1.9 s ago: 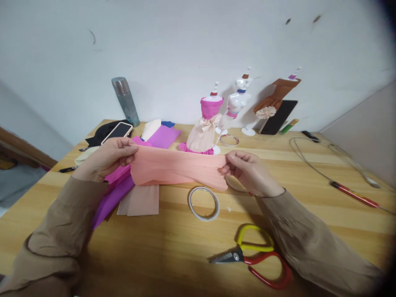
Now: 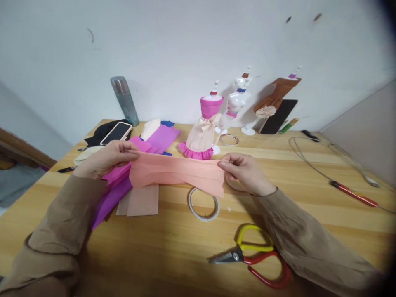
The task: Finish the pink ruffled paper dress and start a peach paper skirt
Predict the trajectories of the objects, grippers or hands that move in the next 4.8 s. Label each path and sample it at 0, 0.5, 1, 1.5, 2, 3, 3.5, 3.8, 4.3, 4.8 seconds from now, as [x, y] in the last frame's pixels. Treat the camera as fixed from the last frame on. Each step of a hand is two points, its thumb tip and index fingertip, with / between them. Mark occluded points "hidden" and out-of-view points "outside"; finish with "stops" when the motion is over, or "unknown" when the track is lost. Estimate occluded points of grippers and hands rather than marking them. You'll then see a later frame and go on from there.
peach crepe paper strip: [177, 170] [177, 169] [178, 169] [179, 168] [178, 166] [180, 166] [182, 171] [183, 171] [186, 172] [180, 166]
left hand: [141, 157]/[137, 157] [138, 157]/[138, 158] [147, 153]/[134, 156] [141, 154]/[135, 158] [140, 149]/[136, 154] [143, 151]/[137, 152] [153, 163]/[136, 159] [153, 165]/[145, 159] [153, 174]/[157, 168] [149, 162]/[146, 157]
right hand: [216, 162]/[223, 168] [218, 164]/[223, 167] [217, 163]/[224, 166] [220, 159]/[224, 163] [224, 157]/[226, 162] [226, 156]/[227, 160] [216, 167]/[228, 169] [214, 167]/[227, 169] [216, 168]/[221, 171] [218, 164]/[223, 162]

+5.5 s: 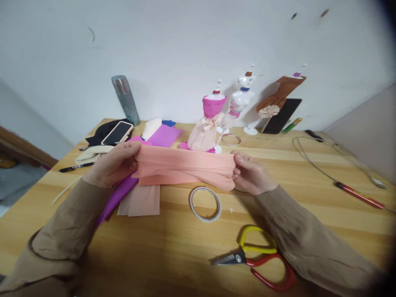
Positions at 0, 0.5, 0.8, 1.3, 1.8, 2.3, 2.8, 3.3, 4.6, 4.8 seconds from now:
peach crepe paper strip: [186, 164] [189, 168] [190, 168] [190, 166] [189, 168] [190, 170] [191, 167] [190, 166] [193, 176] [192, 177]
right hand: [234, 157]/[235, 162] [229, 164]/[233, 164] [225, 162]/[231, 166] [225, 162]/[225, 162] [224, 160]/[220, 164] [225, 158]/[224, 164] [229, 157]/[230, 163] [228, 157]/[227, 162] [218, 165]/[219, 171] [217, 166]/[219, 171]

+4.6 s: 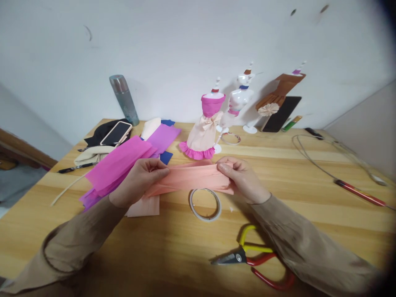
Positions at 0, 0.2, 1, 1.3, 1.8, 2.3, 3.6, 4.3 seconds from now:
peach crepe paper strip: [192, 176] [191, 177] [195, 176] [195, 175] [198, 179] [198, 176] [193, 168] [182, 188]
left hand: [174, 171]/[168, 175] [171, 168]/[163, 176] [174, 166]/[169, 176] [172, 162]/[176, 159] [183, 173]/[171, 179] [170, 172]/[168, 167] [150, 154]/[137, 165] [164, 172]/[157, 180]
right hand: [217, 165]/[219, 170] [216, 165]/[219, 171] [222, 165]/[226, 169] [226, 168]/[232, 172] [223, 175]/[230, 179] [234, 168]/[241, 172] [240, 154]/[245, 162] [185, 189]/[183, 178]

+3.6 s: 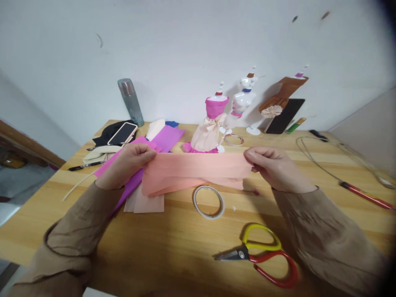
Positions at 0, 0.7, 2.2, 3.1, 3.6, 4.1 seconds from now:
peach crepe paper strip: [198, 167] [187, 185] [185, 185] [185, 184] [186, 184] [189, 181]
left hand: [157, 153]/[145, 163] [171, 170]/[164, 177] [170, 160]/[170, 157] [173, 169]/[172, 158] [166, 156]/[157, 169] [162, 152]/[155, 158]
right hand: [243, 153]/[248, 162] [190, 186]/[188, 176] [191, 176]/[190, 183] [192, 172]/[193, 180] [193, 172]/[196, 180] [200, 168]/[210, 181]

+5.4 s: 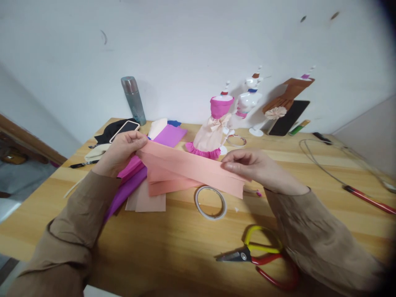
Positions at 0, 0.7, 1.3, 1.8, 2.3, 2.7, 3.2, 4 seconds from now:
peach crepe paper strip: [191, 168] [190, 168] [188, 166] [183, 168] [182, 186] [187, 184] [186, 179] [183, 175]
white tape roll: [210, 202] [210, 202] [210, 202] [210, 202] hidden hidden hidden [238, 212]
left hand: [151, 140]/[145, 145] [149, 139]/[142, 143] [149, 141]/[145, 145] [143, 132]/[147, 137] [158, 149]/[161, 141] [171, 138]/[169, 126] [200, 196]/[201, 203] [202, 192]/[199, 198]
right hand: [222, 164]/[227, 172] [219, 169]/[230, 175] [216, 168]/[233, 174] [210, 175]/[222, 180] [200, 209]/[216, 212] [197, 214]/[210, 220] [200, 207]/[212, 215] [264, 233]/[259, 235]

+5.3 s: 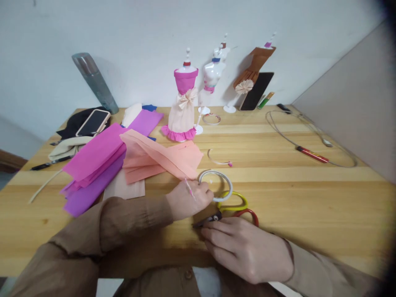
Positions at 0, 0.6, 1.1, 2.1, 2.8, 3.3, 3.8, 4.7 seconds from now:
peach crepe paper strip: [160, 154] [160, 154] [160, 154] [160, 154] [160, 154] [154, 160] [150, 156] [158, 151]
white tape roll: [215, 186] [225, 183] [225, 182] [231, 161] [227, 160] stops
thin curved paper scrap: [214, 161] [214, 161] [241, 147] [240, 142] stops
left hand: [204, 195]/[203, 200] [210, 194]/[209, 194] [208, 191]/[209, 189] [188, 182]/[193, 179] [159, 180]/[162, 182] [170, 172]/[171, 162] [184, 167]/[188, 169] [170, 153]/[175, 146]
right hand: [216, 248]/[205, 252] [236, 163]/[229, 158] [260, 151]/[258, 155] [246, 168]/[232, 157] [205, 177]/[199, 173] [188, 176]/[187, 174] [185, 179]/[186, 186] [241, 218]/[214, 208]

